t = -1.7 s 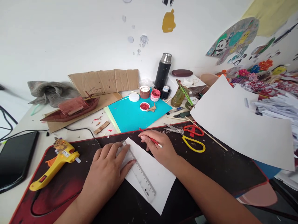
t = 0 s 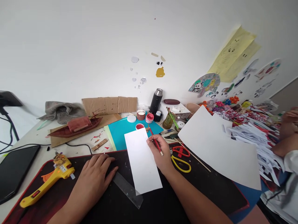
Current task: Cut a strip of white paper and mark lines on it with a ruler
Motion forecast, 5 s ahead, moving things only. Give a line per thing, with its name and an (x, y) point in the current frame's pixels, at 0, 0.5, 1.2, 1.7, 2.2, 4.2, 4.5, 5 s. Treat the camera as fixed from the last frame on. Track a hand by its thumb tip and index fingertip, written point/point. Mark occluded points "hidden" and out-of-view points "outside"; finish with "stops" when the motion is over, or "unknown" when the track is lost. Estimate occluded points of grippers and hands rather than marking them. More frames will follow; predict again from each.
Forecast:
white paper strip: (142, 161) (135, 162) (127, 168) (127, 167) (126, 168) (112, 152) (121, 166) (118, 188)
clear plastic ruler: (124, 185) (136, 203) stops
red pencil: (156, 142) (150, 140) (146, 140) (145, 146) (147, 146) (151, 141) (153, 137) (145, 145)
left hand: (115, 165)/(115, 161) (114, 162)/(118, 156) (116, 159)/(118, 169) (117, 160)/(112, 174) (116, 159)/(111, 173) unknown
right hand: (148, 140)/(149, 142) (141, 137)/(142, 139) (137, 136)/(136, 139) (134, 141)/(136, 148) (135, 141)/(137, 149) (140, 137)/(142, 146) (143, 135)/(142, 140) (135, 142)/(137, 149)

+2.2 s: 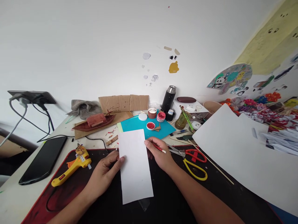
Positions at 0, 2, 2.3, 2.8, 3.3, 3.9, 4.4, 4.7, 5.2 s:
white paper strip: (135, 166) (122, 149) (130, 163) (126, 185) (129, 179) (105, 146) (105, 143) (107, 147) (121, 173)
clear plastic ruler: (144, 204) (144, 204) (144, 204) (144, 204) (144, 204) (144, 204) (135, 183) (135, 168) (154, 156)
red pencil: (156, 146) (161, 141) (163, 138) (155, 145) (159, 139) (150, 149) (135, 168) (140, 166) (159, 152)
right hand: (145, 140)/(146, 148) (150, 136)/(151, 145) (153, 134)/(152, 139) (145, 141)/(147, 148) (151, 133)/(150, 140) (141, 147)/(141, 153) (124, 181)/(128, 167) (138, 168)/(134, 167) (154, 155)/(154, 155)

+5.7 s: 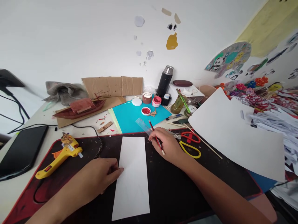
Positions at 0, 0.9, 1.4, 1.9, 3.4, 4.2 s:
white paper strip: (132, 176) (135, 165) (138, 167) (135, 163) (140, 160) (136, 155)
clear plastic ruler: (150, 133) (136, 122) (141, 126) (139, 132) (139, 147) (135, 146)
red pencil: (157, 138) (144, 130) (147, 132) (143, 138) (146, 136) (148, 130)
left hand: (125, 166)/(110, 177) (141, 168)/(143, 156) (146, 183)/(152, 170) (140, 193)/(151, 167) (133, 164)/(134, 149) (137, 169)/(132, 150)
right hand: (153, 139)/(150, 142) (142, 131)/(136, 134) (145, 133)/(140, 135) (146, 139)/(136, 140) (140, 137)/(138, 140) (141, 132)/(139, 134)

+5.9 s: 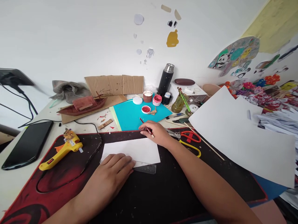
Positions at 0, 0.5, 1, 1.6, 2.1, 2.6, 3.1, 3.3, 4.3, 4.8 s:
clear plastic ruler: (130, 165) (130, 165) (130, 165) (130, 165) (130, 165) (130, 165) (130, 165) (129, 160) (132, 152) (134, 152)
left hand: (130, 169)/(136, 163) (124, 171)/(132, 164) (123, 165)/(128, 158) (109, 144)/(102, 151) (98, 139)/(98, 143) (116, 171)/(120, 141) (118, 166)/(122, 143) (122, 168)/(130, 158) (129, 168)/(132, 153) (130, 163)/(134, 151)

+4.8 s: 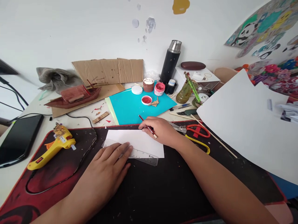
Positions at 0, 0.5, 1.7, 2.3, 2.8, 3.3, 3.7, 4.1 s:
white paper strip: (134, 144) (134, 144) (134, 144) (134, 144) (132, 152) (133, 150) stops
clear plastic ruler: (130, 154) (133, 159) (138, 147) (137, 148) (138, 147) (142, 147) (144, 147) (142, 145)
left hand: (128, 163)/(133, 148) (128, 163)/(132, 155) (136, 177)/(138, 157) (130, 151)/(129, 148) (123, 158)/(133, 152) (127, 162)/(136, 152) (135, 168)/(142, 155) (136, 168)/(142, 152)

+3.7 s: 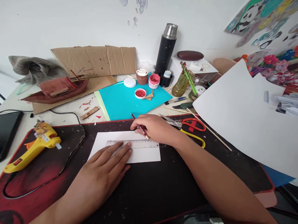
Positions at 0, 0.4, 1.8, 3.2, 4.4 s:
left hand: (127, 166)/(134, 152) (128, 166)/(134, 148) (128, 168)/(137, 151) (131, 168)/(141, 147) (136, 172)/(143, 146)

